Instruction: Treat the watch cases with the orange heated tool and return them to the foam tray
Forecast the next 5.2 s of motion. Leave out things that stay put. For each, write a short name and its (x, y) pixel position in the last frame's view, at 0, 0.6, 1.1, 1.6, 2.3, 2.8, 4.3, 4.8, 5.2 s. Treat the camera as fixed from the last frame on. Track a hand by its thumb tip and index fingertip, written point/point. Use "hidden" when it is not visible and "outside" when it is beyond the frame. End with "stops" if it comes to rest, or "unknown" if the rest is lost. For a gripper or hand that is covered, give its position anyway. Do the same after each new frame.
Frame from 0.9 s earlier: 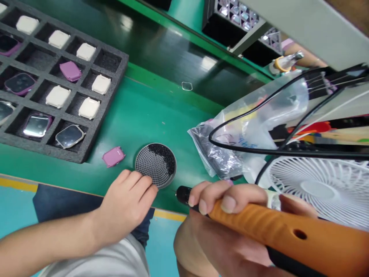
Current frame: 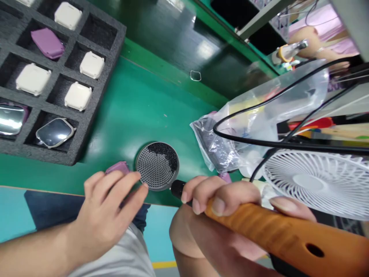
orange electric tool with black tip: (283, 235) (254, 224) (206, 202) (213, 210) (193, 211) (192, 213) hidden (193, 220) (179, 211)
purple watch case: (118, 169) (119, 171) (127, 179) (128, 185) (127, 183) (129, 182) (124, 182) stops
left hand: (129, 192)/(143, 185) (123, 182)/(128, 171) (124, 188)/(136, 178) (127, 196)/(138, 183) (131, 192)/(141, 183) (133, 192)/(141, 183) (132, 185)/(139, 183) (130, 192)/(139, 183) (130, 192)/(139, 183)

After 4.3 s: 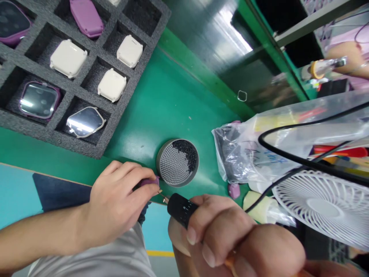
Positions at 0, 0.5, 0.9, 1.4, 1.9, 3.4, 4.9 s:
orange electric tool with black tip: hidden (263, 256) (245, 241) (225, 226) hidden (248, 248) (278, 235)
left hand: (153, 187)/(161, 186) (150, 193)/(160, 185) (150, 193)/(159, 186) (151, 192)/(158, 186) (147, 196)/(160, 184) (157, 201)/(163, 187) (149, 197)/(158, 186)

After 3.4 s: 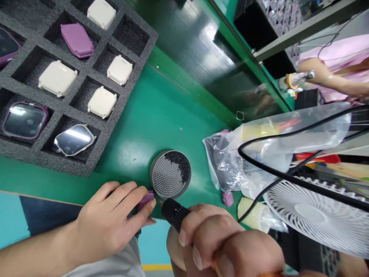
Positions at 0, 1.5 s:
orange electric tool with black tip: (236, 268) (260, 256)
left hand: (150, 216)/(155, 201) (142, 213)/(150, 200)
right hand: outside outside/(274, 241)

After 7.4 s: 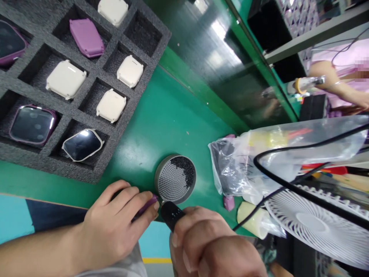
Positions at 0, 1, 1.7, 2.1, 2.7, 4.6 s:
orange electric tool with black tip: (222, 265) outside outside outside outside outside
purple watch case: (86, 38) (86, 38) (86, 38) (86, 38) (86, 38) (79, 36)
left hand: (147, 214)/(158, 204) (145, 218)/(155, 206) (151, 218)/(159, 205) (151, 218)/(160, 205) (152, 216)/(159, 204) (76, 33)/(57, 9)

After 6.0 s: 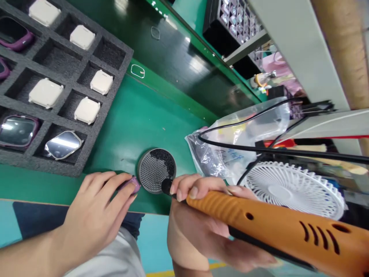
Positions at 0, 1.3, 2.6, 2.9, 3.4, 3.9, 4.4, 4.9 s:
orange electric tool with black tip: (254, 220) (198, 221) (254, 224) (246, 219) (241, 217) (211, 230) (195, 226) (182, 223)
purple watch case: (130, 185) (135, 195) hidden (135, 191) (134, 195) stops
left hand: (129, 197)/(138, 184) (130, 207)/(142, 196) (131, 208)/(141, 194) (131, 209)/(139, 195) (134, 206)/(142, 196) (138, 209)/(142, 195) (137, 205)/(140, 194) (137, 205)/(138, 196)
right hand: (293, 267)/(238, 193) (213, 228)/(179, 223) outside/(232, 191) (315, 272)/(225, 191) outside/(226, 192) (229, 276)/(196, 231) (206, 259)/(175, 228) (191, 234)/(153, 225)

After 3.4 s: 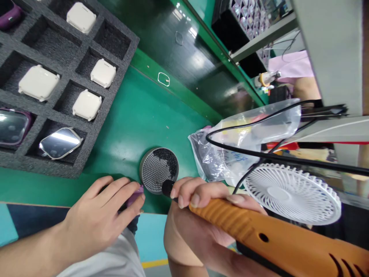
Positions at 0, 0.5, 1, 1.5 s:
orange electric tool with black tip: (259, 232) (223, 242) (204, 237) (194, 237)
right hand: outside/(243, 204) outside/(206, 243) (219, 275)/(182, 237) (204, 250)/(161, 237)

